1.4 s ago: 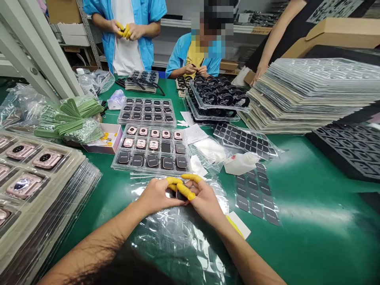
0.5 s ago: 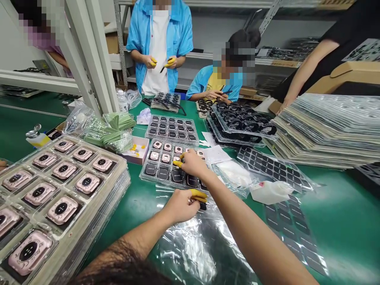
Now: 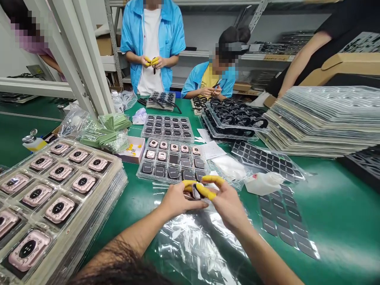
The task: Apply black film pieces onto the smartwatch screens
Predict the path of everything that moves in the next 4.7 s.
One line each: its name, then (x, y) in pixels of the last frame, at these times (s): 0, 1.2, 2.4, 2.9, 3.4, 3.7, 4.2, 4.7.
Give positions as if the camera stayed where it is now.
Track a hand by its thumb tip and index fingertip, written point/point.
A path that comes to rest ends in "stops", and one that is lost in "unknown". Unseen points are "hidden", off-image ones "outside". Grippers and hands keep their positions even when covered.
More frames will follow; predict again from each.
pink smartwatch body: (197, 192) (197, 199) (194, 203) (205, 209) (207, 211) (204, 204) (200, 200) (200, 201)
small white wiping cloth: hidden (207, 198) (195, 204) (224, 204) (233, 197) stops
black film piece: hidden hidden hidden hidden (207, 196) (244, 188) (202, 199) (201, 200)
left hand: (208, 209)/(199, 185) (207, 215)/(201, 193) (205, 213)/(203, 197) (209, 219)/(209, 212) (210, 219)/(210, 212) (209, 216)/(206, 199) (203, 211)/(202, 194) (203, 211)/(202, 193)
right hand: (196, 183)/(199, 179) (210, 197)/(208, 197) (200, 199)/(199, 201) (211, 200)/(205, 194) (209, 196)/(206, 194) (241, 188)/(236, 188) (205, 195)/(205, 197) (205, 196)/(205, 197)

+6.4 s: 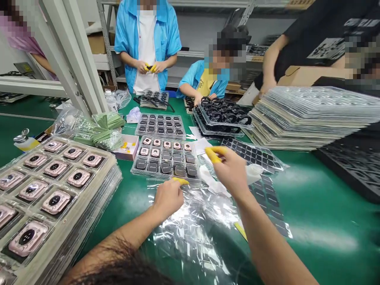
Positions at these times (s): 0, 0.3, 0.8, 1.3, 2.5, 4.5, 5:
clear plastic sheet: (190, 226) (195, 232) (205, 229) (211, 221) (167, 222) hidden hidden
small white wiping cloth: (217, 186) (217, 186) (217, 186) hidden (213, 181) (207, 175) (207, 175)
left hand: (180, 190)/(187, 186) (180, 193)/(165, 179) unknown
right hand: (205, 155)/(203, 155) (220, 217)/(219, 203) (222, 210)/(221, 199) (232, 187)/(228, 180) (214, 189)/(214, 192) unknown

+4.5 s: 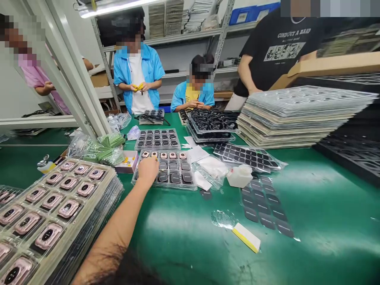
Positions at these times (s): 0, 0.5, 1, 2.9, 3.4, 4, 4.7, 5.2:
pink smartwatch body: hidden (153, 165) (177, 191) (173, 191) stops
sheet of black film pieces: (264, 205) (264, 205) (264, 205) (242, 193) (184, 219) (181, 220) stops
small white wiping cloth: (202, 181) (202, 181) (202, 181) (202, 181) (202, 181) (203, 179) (203, 182) (210, 182)
left hand: (157, 163)/(155, 162) (160, 163)/(157, 160) (185, 197)/(182, 187) (180, 202)/(177, 185) (178, 199)/(175, 183) (180, 195)/(174, 183) stops

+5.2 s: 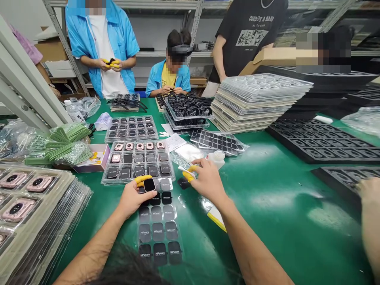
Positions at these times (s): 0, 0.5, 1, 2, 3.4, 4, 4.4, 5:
pink smartwatch body: (149, 185) (149, 184) (149, 184) (155, 192) (158, 195) (158, 194) (154, 191) (152, 190)
small white wiping cloth: (187, 172) (214, 163) (222, 152) (173, 187) (162, 197) (181, 185) hidden hidden
left hand: (158, 191)/(151, 178) (158, 191)/(151, 178) (157, 190)/(151, 177) (160, 201)/(158, 185) (160, 204)/(160, 187) (162, 202)/(160, 186) (158, 197)/(155, 183) (158, 194)/(153, 182)
right hand: (188, 175)/(185, 175) (211, 156)/(211, 162) (215, 151)/(223, 150) (174, 178)/(172, 178) (154, 190)/(155, 193) (176, 179)/(175, 176) (167, 184)/(171, 176) (166, 180)/(168, 178)

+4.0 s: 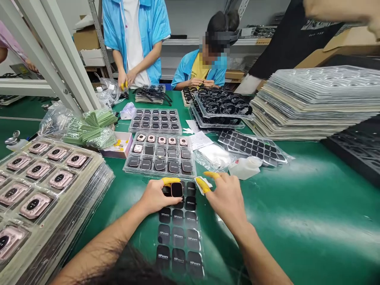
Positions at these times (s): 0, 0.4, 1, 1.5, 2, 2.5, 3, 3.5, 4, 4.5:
pink smartwatch body: (176, 190) (173, 186) (172, 185) (175, 187) (177, 191) (178, 191) (179, 193) (153, 151) (151, 151) (149, 150)
pink smartwatch body: (138, 148) (138, 148) (138, 148) (138, 148) (138, 148) (138, 148) (138, 148) (138, 148) (137, 150) (176, 189)
black film piece: (191, 188) (191, 188) (193, 180) (193, 185) (178, 190) (178, 191) (179, 192) (152, 152) stops
left hand: (181, 199)/(179, 182) (177, 192)/(175, 178) (177, 190)/(174, 176) (179, 195)/(177, 178) (178, 200)/(180, 183) (179, 200)/(180, 184) (182, 204)/(183, 189) (182, 200)/(185, 187) (180, 198)/(181, 195) (185, 202)/(183, 182)
right hand: (199, 178)/(198, 175) (190, 181)/(193, 175) (189, 177)/(190, 176) (195, 182)/(195, 179) (179, 188)/(184, 188) (178, 188)/(184, 187) (174, 190)/(178, 180) (153, 149)/(155, 148) (128, 151)/(136, 148) (175, 189)/(179, 184)

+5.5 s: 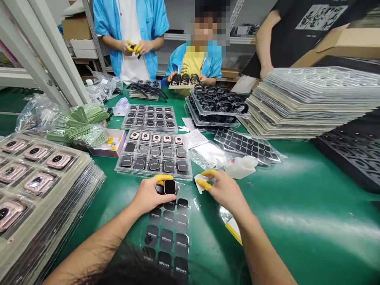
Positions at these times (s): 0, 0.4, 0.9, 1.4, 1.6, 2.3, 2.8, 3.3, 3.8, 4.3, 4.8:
small white wiping cloth: (200, 183) (201, 182) (201, 182) (167, 188) (168, 193) hidden hidden hidden hidden hidden hidden
black film piece: hidden hidden hidden hidden hidden hidden hidden (178, 183) (182, 188) (172, 190) (172, 191)
right hand: (202, 183)/(203, 179) (207, 185)/(208, 181) (208, 193)/(214, 189) (175, 184)/(173, 185) (172, 187)/(170, 188) (179, 178)/(177, 181) (185, 182)/(184, 175) (178, 182)/(179, 181) (185, 183)/(187, 182) (172, 188)/(178, 187) (172, 187)/(177, 187)

